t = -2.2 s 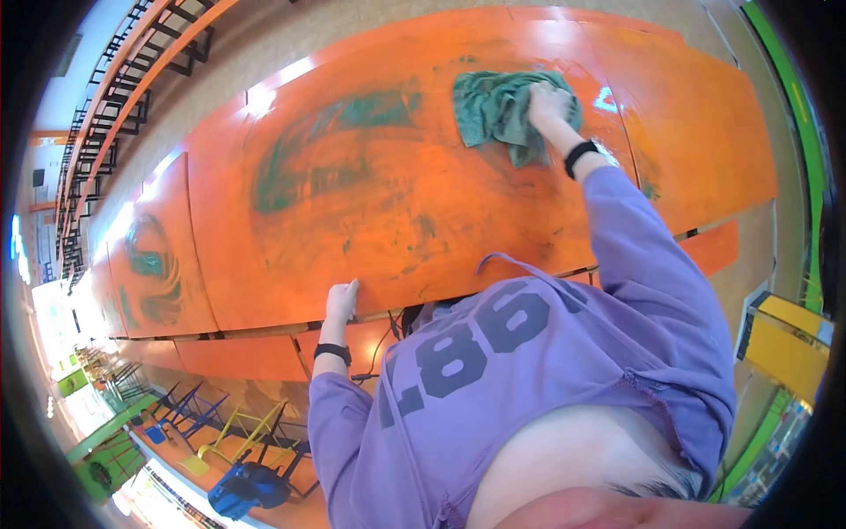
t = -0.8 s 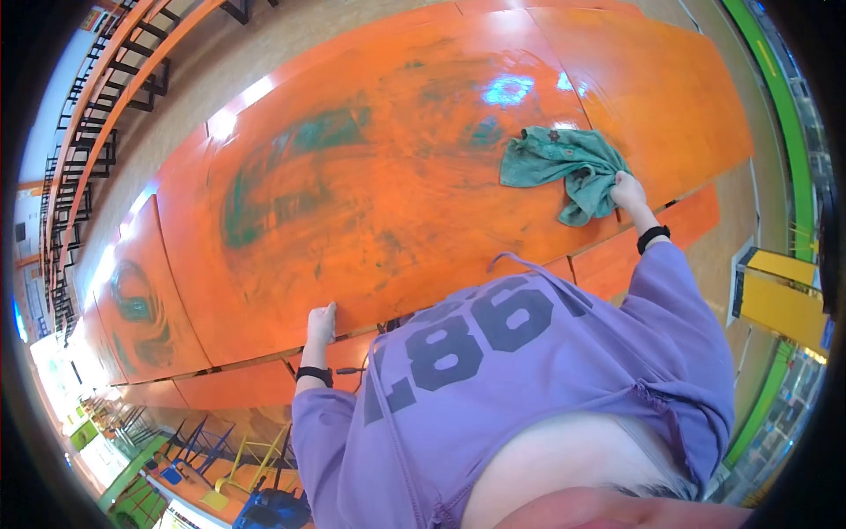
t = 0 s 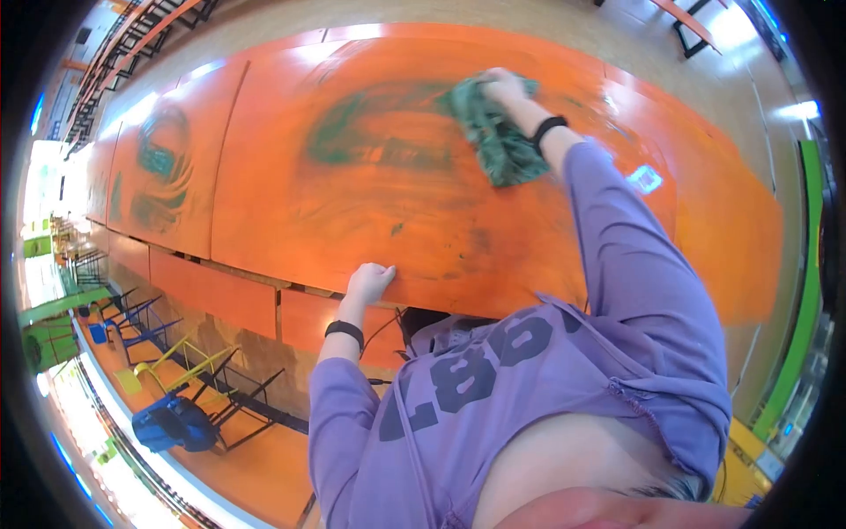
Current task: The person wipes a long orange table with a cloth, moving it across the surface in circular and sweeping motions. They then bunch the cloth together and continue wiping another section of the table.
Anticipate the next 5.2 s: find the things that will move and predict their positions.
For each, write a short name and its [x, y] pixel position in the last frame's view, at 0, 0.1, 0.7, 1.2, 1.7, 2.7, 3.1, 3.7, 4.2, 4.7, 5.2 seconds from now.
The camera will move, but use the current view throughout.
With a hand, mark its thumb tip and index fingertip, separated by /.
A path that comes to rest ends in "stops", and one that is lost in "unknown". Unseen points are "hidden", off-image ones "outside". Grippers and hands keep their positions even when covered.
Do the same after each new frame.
green cleaning cloth: [497, 130] [423, 155] [404, 214] [594, 184] [639, 250] [606, 218] [622, 267] [651, 261] [661, 260] [647, 276] [589, 229]
left hand: [393, 268]/[382, 287] [394, 268]/[383, 288] [393, 273]/[385, 285] [390, 273]/[382, 291] [390, 270]/[379, 291] [388, 266]/[379, 284] [387, 267]/[377, 285] [381, 268]/[372, 285] stops
right hand: [488, 91]/[481, 87] [394, 139]/[388, 137] [396, 188]/[395, 185] [633, 222]/[635, 220] [616, 291]/[620, 285] [579, 207]/[579, 205] [615, 314]/[618, 312] [651, 291]/[673, 287] [685, 270]/[694, 275] [636, 302]/[644, 299] [558, 251]/[566, 239]

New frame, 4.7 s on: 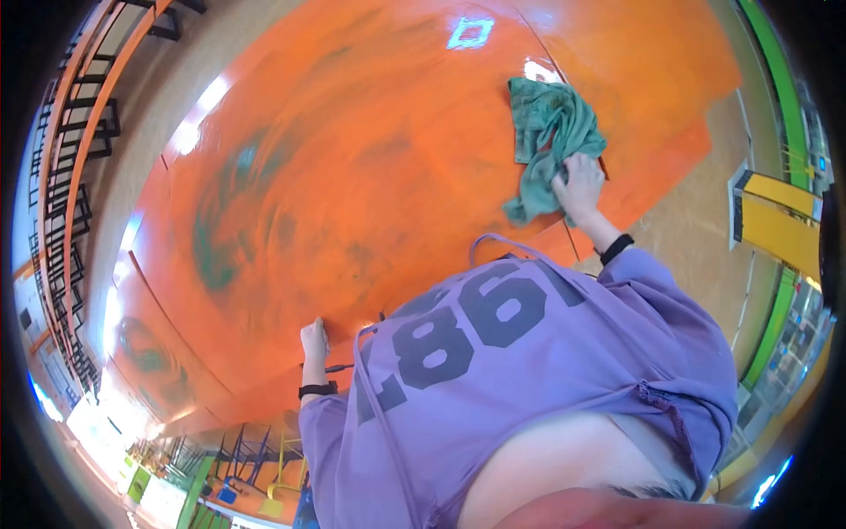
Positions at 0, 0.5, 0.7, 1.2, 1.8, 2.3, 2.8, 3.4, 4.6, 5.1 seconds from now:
green cleaning cloth: [553, 139] [438, 155] [425, 156] [416, 173] [415, 178] [350, 247] [353, 269] [349, 265] [333, 262] [346, 258]
left hand: [318, 316]/[320, 334] [316, 313]/[318, 331] [317, 313]/[317, 330] [326, 298]/[333, 318] [349, 301]/[353, 327] [296, 338]/[319, 356] [342, 273]/[357, 292] [378, 284]/[382, 304] [309, 281]/[309, 261] [359, 294]/[342, 266]
right hand: [559, 174]/[566, 165] [424, 200]/[420, 185] [412, 196]/[408, 180] [417, 215]/[409, 202] [418, 222]/[410, 210] [380, 297]/[361, 291] [325, 256]/[322, 258] [331, 255]/[337, 255] [355, 245]/[367, 232] [389, 279]/[384, 254]

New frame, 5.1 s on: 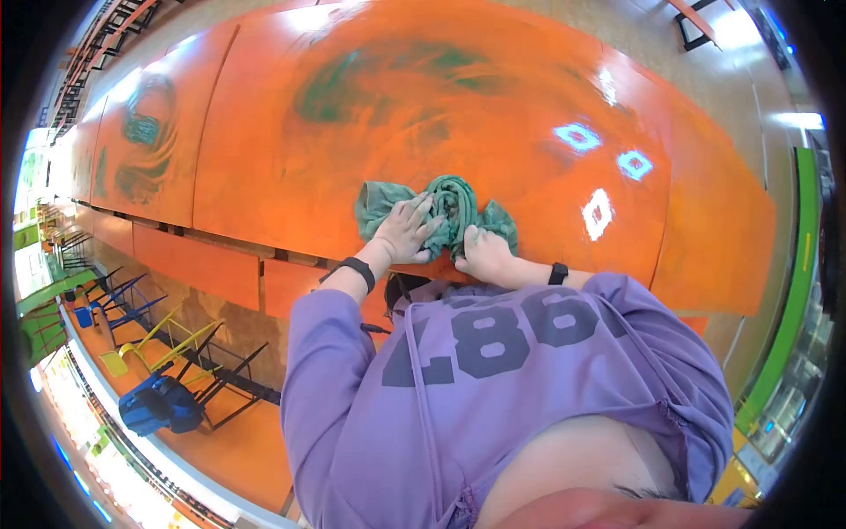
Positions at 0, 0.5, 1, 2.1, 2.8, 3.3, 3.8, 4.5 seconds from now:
green cleaning cloth: [443, 214] [435, 196] [402, 139] [424, 226] [409, 133] [416, 195] [472, 242] [509, 121]
left hand: [424, 251]/[442, 216] [420, 236]/[435, 200] [405, 178]/[400, 140] [397, 273]/[419, 246] [387, 177]/[386, 147] [403, 240]/[401, 207] [437, 275]/[459, 260] [486, 141]/[493, 115]
right hand: [460, 259]/[474, 237] [455, 230]/[462, 209] [427, 146]/[428, 125] [465, 239]/[461, 237] [453, 122]/[447, 112] [454, 219]/[451, 210] [513, 277]/[504, 269] [539, 137]/[537, 123]

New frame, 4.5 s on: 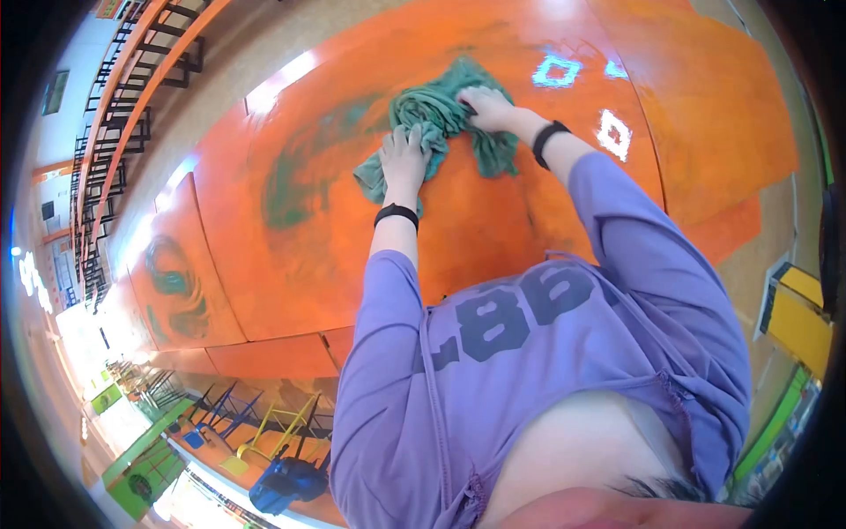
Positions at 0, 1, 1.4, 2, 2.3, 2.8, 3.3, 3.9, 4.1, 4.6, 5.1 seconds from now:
green cleaning cloth: [434, 123] [528, 226] [499, 100] [561, 222] [564, 224] [523, 176] [613, 196] [619, 81] [539, 74] [444, 203] [527, 75]
left hand: [425, 154]/[416, 128] [492, 256]/[514, 247] [459, 132]/[467, 106] [513, 248]/[537, 242] [504, 238]/[527, 226] [421, 253]/[425, 238] [430, 243]/[433, 229] [393, 242]/[395, 227] [394, 238]/[397, 223] [399, 241]/[403, 228] [326, 271]/[328, 264]
right hand: [471, 119]/[462, 107] [575, 256]/[566, 248] [541, 114]/[536, 97] [621, 244]/[607, 237] [624, 203]/[621, 202] [492, 169]/[487, 155] [628, 235]/[621, 228] [578, 84]/[583, 68] [498, 113]/[491, 98] [483, 237]/[478, 237] [578, 90]/[578, 86]

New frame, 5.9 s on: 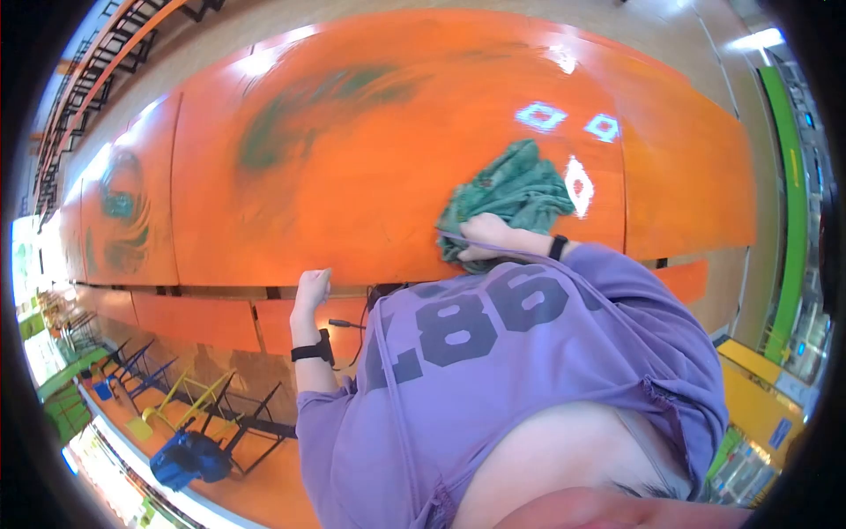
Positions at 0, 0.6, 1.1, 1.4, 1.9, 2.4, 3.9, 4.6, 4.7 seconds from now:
green cleaning cloth: [506, 201] [413, 202] [580, 220] [582, 219] [578, 213] [500, 202] [379, 217] [374, 213] [371, 214]
left hand: [329, 268]/[327, 286] [331, 265]/[335, 292] [331, 235]/[331, 262] [335, 244]/[334, 270] [337, 261]/[335, 285] [329, 296]/[331, 320] [263, 287]/[268, 311] [263, 315]/[269, 335] [260, 314]/[266, 335]
right hand: [468, 256]/[475, 241] [393, 262]/[398, 240] [607, 252]/[611, 243] [607, 244]/[613, 240] [591, 247]/[597, 238] [485, 240]/[479, 222] [346, 244]/[352, 230] stops

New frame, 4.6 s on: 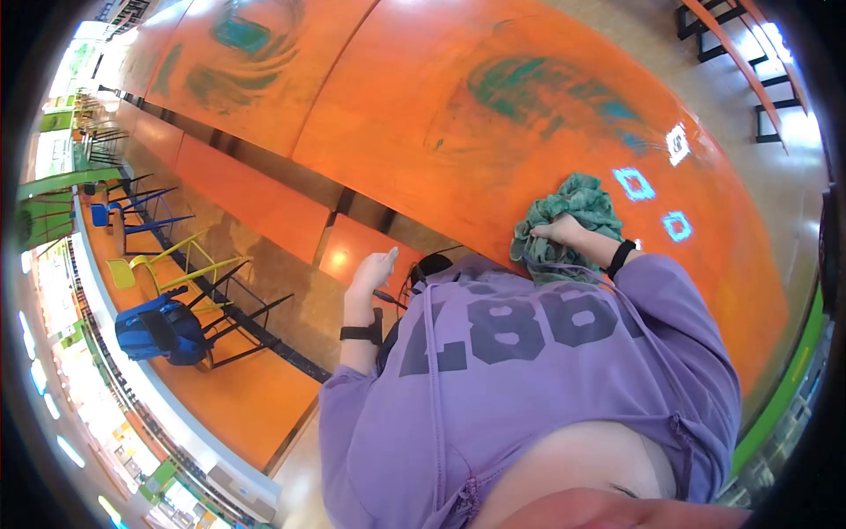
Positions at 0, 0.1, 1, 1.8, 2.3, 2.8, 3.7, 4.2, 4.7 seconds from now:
green cleaning cloth: [571, 225] [570, 225] [431, 181] [395, 164] [395, 161] [384, 156] [351, 139] [469, 176] [546, 214]
left hand: [396, 250]/[388, 273] [397, 248]/[387, 272] [326, 216]/[321, 238] [332, 197]/[331, 214] [360, 203]/[350, 200] [351, 198]/[339, 205] [325, 185]/[321, 189] [371, 180]/[361, 191] [370, 178]/[354, 193]
right hand: [534, 233]/[539, 227] [534, 234]/[539, 227] [387, 194]/[404, 193] [350, 178]/[369, 182] [349, 175]/[364, 181] [341, 174]/[360, 168] [313, 160]/[333, 155] [467, 194]/[488, 194] [539, 231]/[551, 237]

